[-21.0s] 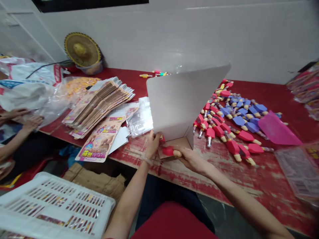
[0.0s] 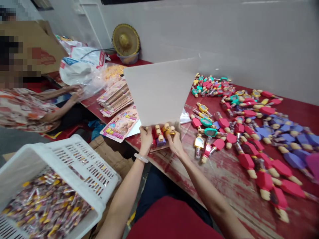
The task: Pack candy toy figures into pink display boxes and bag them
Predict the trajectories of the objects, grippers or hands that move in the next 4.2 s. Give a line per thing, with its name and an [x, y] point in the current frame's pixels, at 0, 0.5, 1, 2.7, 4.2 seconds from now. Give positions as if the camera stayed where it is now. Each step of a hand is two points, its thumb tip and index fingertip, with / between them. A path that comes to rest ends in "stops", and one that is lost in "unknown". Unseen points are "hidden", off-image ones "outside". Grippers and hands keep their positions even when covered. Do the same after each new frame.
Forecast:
open cardboard display box: [159, 104] [161, 106] [162, 100] [159, 108] [167, 114]
yellow candy toy: [199, 144] [197, 145] [178, 138] hidden [167, 142]
green candy toy: [210, 132] [210, 132] [210, 132] hidden [174, 128]
left hand: [149, 127]/[147, 127] [149, 127]/[147, 126] [150, 127]/[147, 126] [174, 133]/[174, 122] [148, 129]/[144, 126]
right hand: [166, 135]/[171, 132] [195, 139]/[197, 138] [173, 138]/[183, 132] unknown

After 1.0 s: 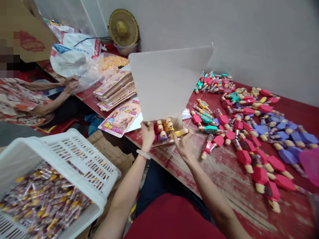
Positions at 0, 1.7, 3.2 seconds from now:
open cardboard display box: [164, 94] [162, 102] [169, 109]
yellow candy toy: [180, 133] hidden [169, 137]
green candy toy: [211, 129] hidden [175, 123]
left hand: [151, 122]/[148, 121] [176, 129]/[176, 117] [149, 124]/[145, 121]

